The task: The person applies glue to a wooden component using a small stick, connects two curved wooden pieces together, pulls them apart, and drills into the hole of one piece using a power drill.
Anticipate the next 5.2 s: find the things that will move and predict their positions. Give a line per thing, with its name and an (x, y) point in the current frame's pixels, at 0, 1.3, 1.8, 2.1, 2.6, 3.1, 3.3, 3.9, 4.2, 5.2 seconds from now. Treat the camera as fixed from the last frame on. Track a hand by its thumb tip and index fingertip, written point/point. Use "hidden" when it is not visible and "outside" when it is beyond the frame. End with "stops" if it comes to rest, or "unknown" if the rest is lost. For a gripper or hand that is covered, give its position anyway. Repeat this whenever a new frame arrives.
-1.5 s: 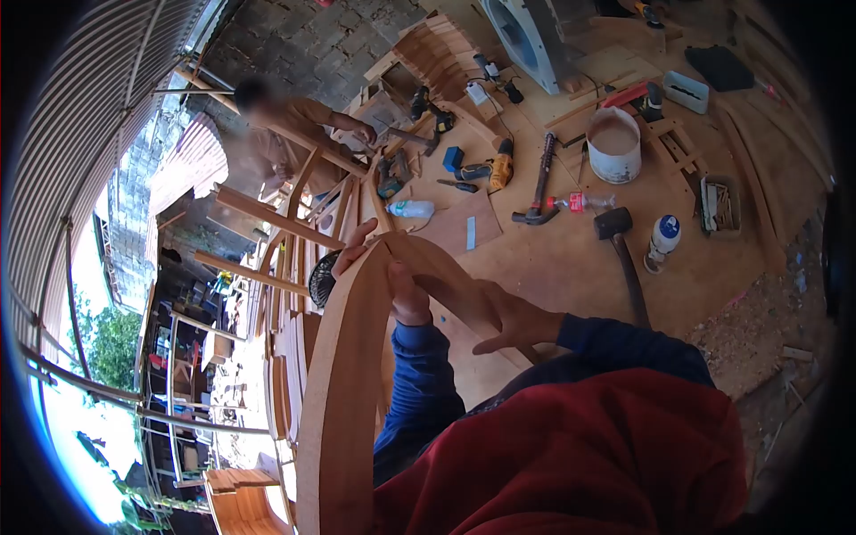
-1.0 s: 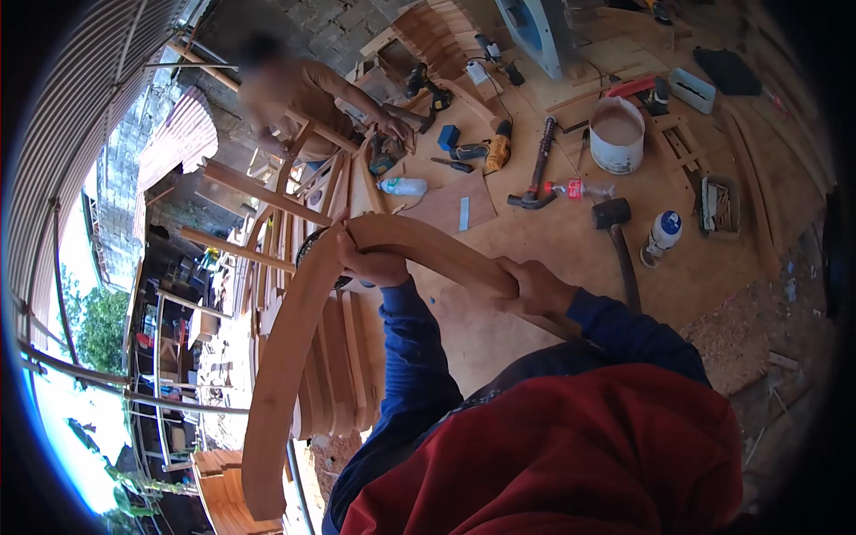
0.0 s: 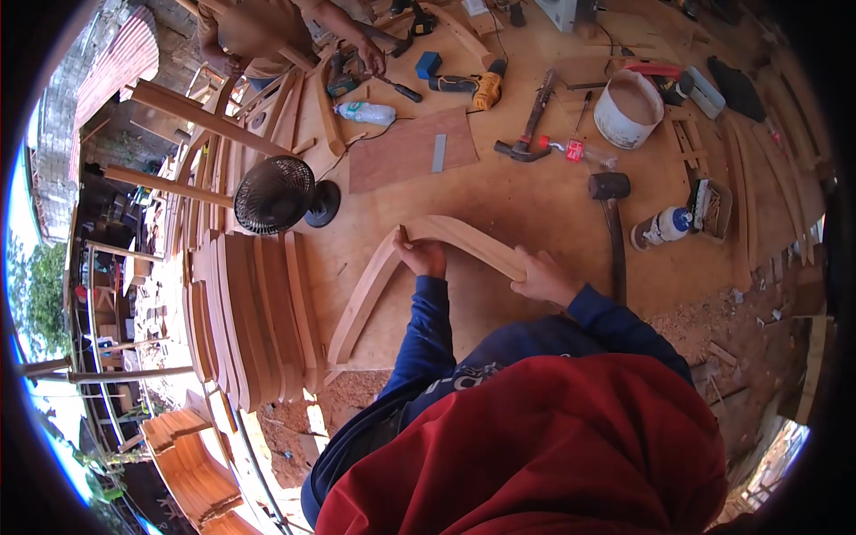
curved wooden piece with a hole in its end: (364, 297) (401, 265) (410, 248) (412, 246) (414, 246) (414, 245) (415, 245) (412, 245) (413, 245) (415, 239)
curved wooden piece with a dowel: (481, 246) (461, 231) (431, 233) (428, 235) (428, 236) (427, 235) (427, 234) (425, 234) stops
left hand: (401, 233)/(410, 224) (418, 251)/(416, 223) stops
right hand: (515, 285)/(519, 253) (476, 253)/(468, 218) (437, 242)/(422, 221) (433, 242)/(417, 224) (435, 242)/(420, 226) (431, 243)/(420, 224) (431, 242)/(419, 224) (429, 240)/(418, 222) (426, 238)/(416, 222) (409, 242)/(416, 234)

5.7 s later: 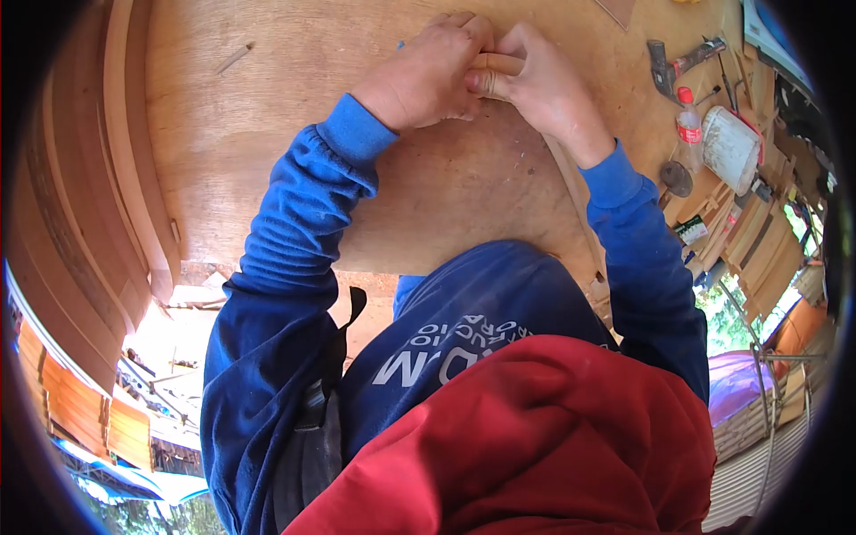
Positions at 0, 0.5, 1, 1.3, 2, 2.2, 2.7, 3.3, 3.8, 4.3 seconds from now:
curved wooden piece with a hole in its end: (479, 62) (468, 68) (462, 91) (481, 189) (579, 490) outside (525, 492) (509, 422) (511, 428) (516, 432)
curved wooden piece with a dowel: (508, 64) (517, 67) (532, 102) (566, 194) (641, 420) (654, 433) (679, 405) (688, 381) (684, 385) (683, 390)
left hand: (470, 97)/(488, 52) (467, 99)/(481, 37) (481, 125)/(469, 63) (523, 243)/(498, 137) (587, 481)/(646, 466) (598, 497)/(670, 510) (617, 441)/(678, 426) (618, 421)/(694, 377) (627, 435)/(700, 396) (622, 434)/(699, 400)
right hand: (459, 81)/(501, 61) (473, 83)/(508, 25) (543, 128)/(548, 85) (572, 225)/(602, 181) (644, 432)/(675, 431) (651, 427)/(684, 441) (651, 399)/(712, 400) (663, 384)/(712, 367) (660, 388)/(704, 364) (660, 393)/(706, 368)

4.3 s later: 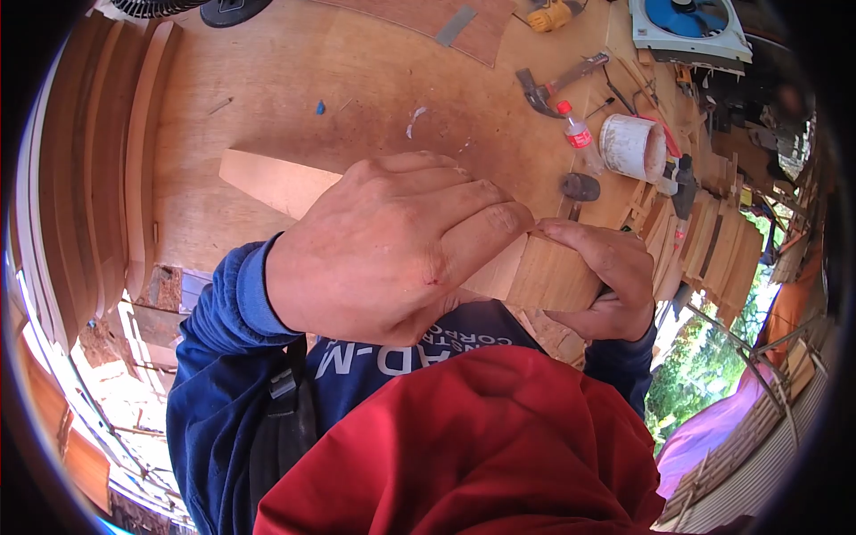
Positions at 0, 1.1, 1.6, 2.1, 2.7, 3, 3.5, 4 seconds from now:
curved wooden piece with a hole in its end: (297, 190) (302, 192) (307, 187) (452, 266) (434, 261) (403, 273) (246, 256) (463, 355)
curved wooden piece with a dowel: (554, 277) (539, 284) (538, 284) (520, 279) (508, 277) (603, 295) (573, 235) (427, 162)
left hand: (458, 292)/(513, 219) (444, 296)/(508, 224) (447, 282)/(510, 215) (482, 305)/(487, 217) (478, 332)/(476, 208) (445, 363)/(399, 182) (342, 257)/(248, 132) (471, 388)/(433, 293)
right hand: (541, 302)/(548, 228) (529, 308)/(539, 233) (531, 307)/(539, 232) (529, 304)/(538, 227) (550, 304)/(577, 238) (621, 330)/(670, 269) (642, 312)/(657, 268) (530, 247)/(532, 234)

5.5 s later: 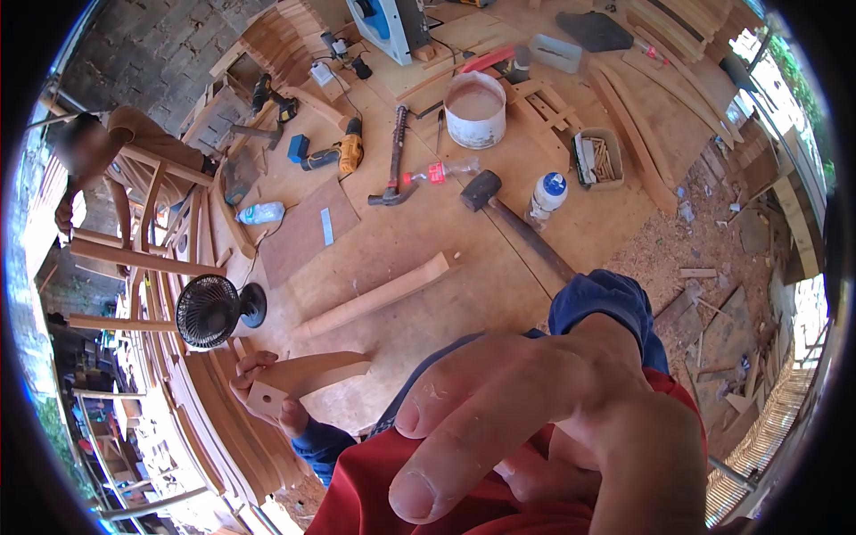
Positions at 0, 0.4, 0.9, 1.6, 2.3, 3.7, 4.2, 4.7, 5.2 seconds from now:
curved wooden piece with a hole in its end: (305, 376) (304, 379) (302, 374) (260, 381) (248, 342) (269, 337) (298, 344) (316, 338) (319, 352)
left hand: (291, 404)/(257, 371) (287, 403)/(254, 368) (288, 388)/(258, 358) (270, 401)/(249, 375) (272, 341)/(242, 333) (282, 330)/(250, 316) (275, 328)/(244, 313) (306, 317)/(275, 300) (307, 330)/(276, 320)
right hand: (473, 456)/outside (477, 347)/(425, 299) (463, 344)/(443, 334) (433, 296)/(420, 286) (397, 280)/(384, 270) (425, 283)/(418, 272) (427, 282)/(423, 272) (388, 283)/(385, 253) (419, 263)/(417, 238)

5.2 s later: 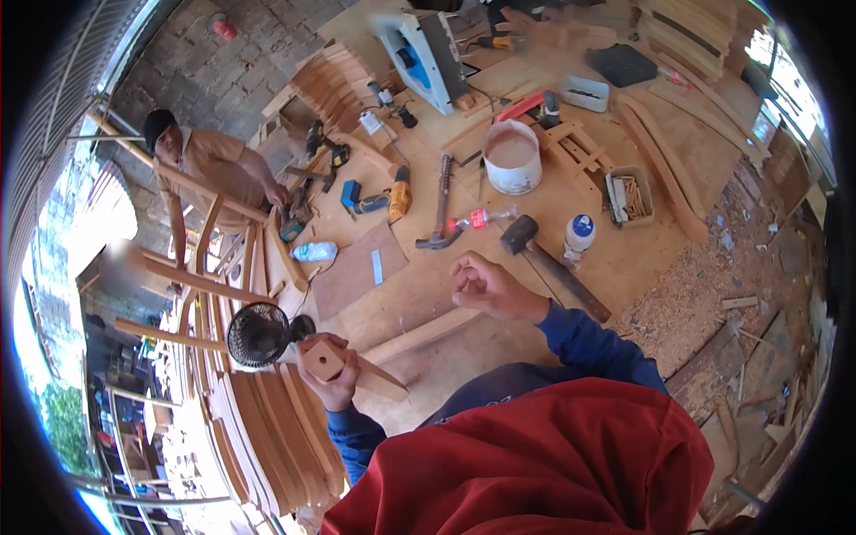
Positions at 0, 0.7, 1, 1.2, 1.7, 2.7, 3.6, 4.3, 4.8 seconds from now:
curved wooden piece with a hole in its end: (361, 373) (354, 358) (406, 306) (409, 297) (411, 276) hidden hidden hidden hidden
left hand: (352, 354)/(325, 343) (371, 359)/(350, 345) (413, 311)/(398, 304) (424, 302)/(413, 299) (428, 286)/(413, 274) (434, 295)/(433, 300) stops
right hand: (456, 300)/(455, 278) (468, 305)/(468, 300) (456, 295)/(454, 289) (460, 291)/(458, 285) (466, 295)/(465, 292) stops

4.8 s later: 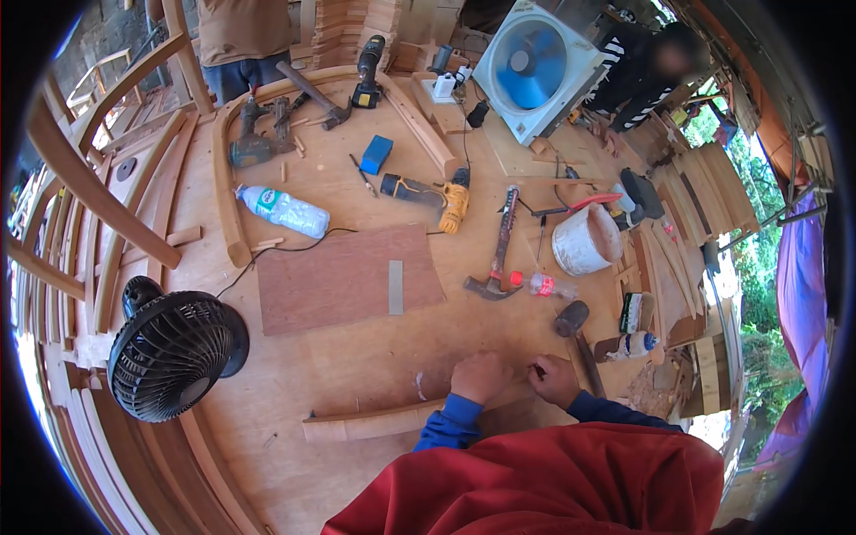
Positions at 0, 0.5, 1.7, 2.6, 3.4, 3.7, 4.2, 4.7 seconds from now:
right hand: (532, 370)/(532, 366) (532, 370)/(532, 364) outside (444, 182)/(432, 154) (418, 129)/(420, 91) (413, 108)/(412, 85) (373, 104)/(369, 79) (361, 100)/(356, 63)

